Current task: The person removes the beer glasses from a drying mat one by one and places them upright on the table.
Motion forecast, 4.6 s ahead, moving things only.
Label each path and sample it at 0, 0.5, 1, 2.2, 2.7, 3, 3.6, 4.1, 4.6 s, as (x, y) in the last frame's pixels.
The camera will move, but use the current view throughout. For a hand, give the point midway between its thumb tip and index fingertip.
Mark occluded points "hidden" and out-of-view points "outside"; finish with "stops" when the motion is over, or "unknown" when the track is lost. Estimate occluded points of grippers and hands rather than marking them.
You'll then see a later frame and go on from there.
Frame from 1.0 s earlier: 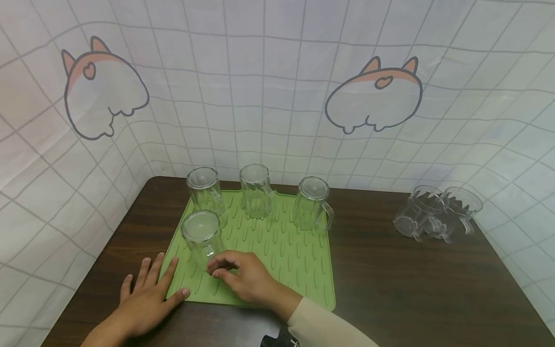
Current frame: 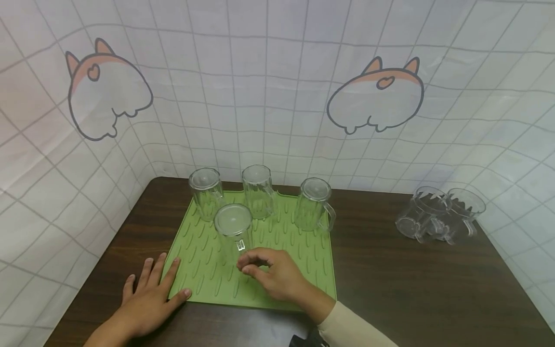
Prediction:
clear beer glass with handle: (234, 235) (250, 234) (260, 234) (277, 233) (282, 232) (281, 233) stops
right hand: (240, 264) (254, 265) (266, 264) (283, 262) (285, 262) (285, 262) (283, 262) stops

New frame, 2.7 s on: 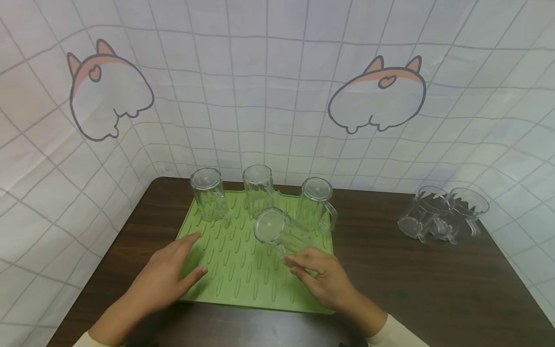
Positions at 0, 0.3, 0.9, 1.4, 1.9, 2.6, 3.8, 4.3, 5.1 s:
clear beer glass with handle: (283, 232) (282, 233) (281, 235) (281, 236) (280, 237) (278, 239) (278, 238) (276, 235) (274, 225)
left hand: (207, 247) (220, 241) (235, 234) (246, 231) (255, 230) (267, 229) (269, 230) (262, 228) (255, 225)
right hand: (286, 261) (286, 262) (284, 262) (284, 263) (284, 265) (282, 267) (283, 266) (290, 259) (301, 247)

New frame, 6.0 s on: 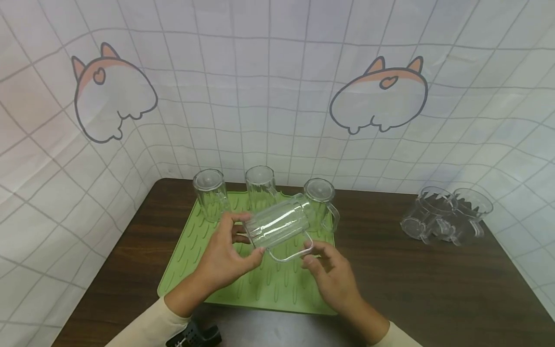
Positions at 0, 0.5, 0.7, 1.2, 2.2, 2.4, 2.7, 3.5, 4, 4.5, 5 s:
clear beer glass with handle: (278, 224) (279, 223) (280, 225) (281, 228) (283, 229) (285, 229) (288, 229) (309, 226) (321, 225) (334, 221) (349, 217)
left hand: (257, 231) (259, 235) (262, 237) (267, 241) (271, 243) (271, 243) (268, 245) (238, 252) (217, 257) (210, 263) (211, 264)
right hand: (303, 248) (303, 246) (303, 247) (301, 249) (294, 261) (293, 264) (296, 265) (314, 261) (325, 259) (337, 255) (355, 248)

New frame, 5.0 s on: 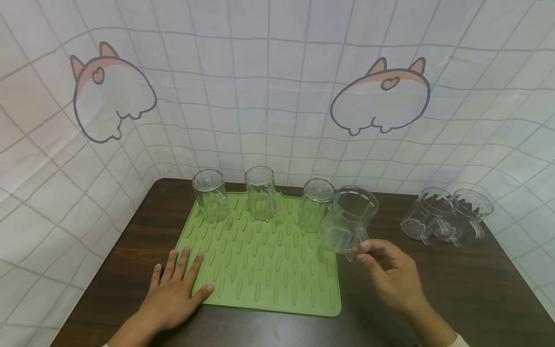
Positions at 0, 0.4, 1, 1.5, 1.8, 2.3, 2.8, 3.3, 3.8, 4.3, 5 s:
clear beer glass with handle: (349, 220) (367, 214) (376, 210) (383, 209) (385, 208) (389, 209) (393, 210) (397, 212) stops
right hand: (356, 251) (369, 246) (377, 239) (382, 236) (384, 234) (388, 232) (391, 232) (395, 233) (396, 234) (403, 232) (390, 225)

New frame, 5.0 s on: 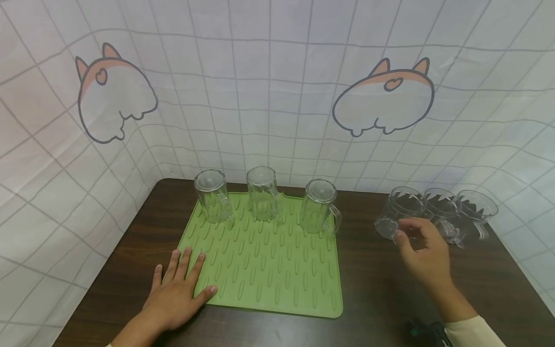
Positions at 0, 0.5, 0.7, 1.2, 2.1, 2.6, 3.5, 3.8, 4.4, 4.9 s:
clear beer glass with handle: (318, 205) (318, 205) (318, 205) (318, 205) (319, 208) (322, 210) (329, 220) (332, 224) (330, 230) (324, 232)
right hand: (393, 226) (353, 219) (343, 219) (333, 219) (329, 227) (330, 231) (339, 247) (341, 251) (340, 257) (336, 261)

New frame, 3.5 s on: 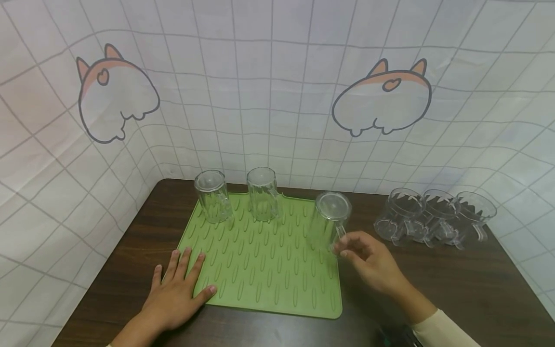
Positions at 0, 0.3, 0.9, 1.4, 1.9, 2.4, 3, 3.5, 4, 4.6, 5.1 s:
clear beer glass with handle: (329, 221) (331, 224) (330, 231) (324, 233) (321, 235) (321, 233) (318, 237) (316, 238) stops
left hand: (212, 265) (212, 264) (213, 265) (217, 261) (233, 244) (254, 239) (270, 235) (293, 228) (310, 225) (311, 228) (310, 230)
right hand: (338, 248) (340, 252) (339, 258) (335, 261) (333, 264) (331, 265) (326, 266) (325, 268) (323, 268) stops

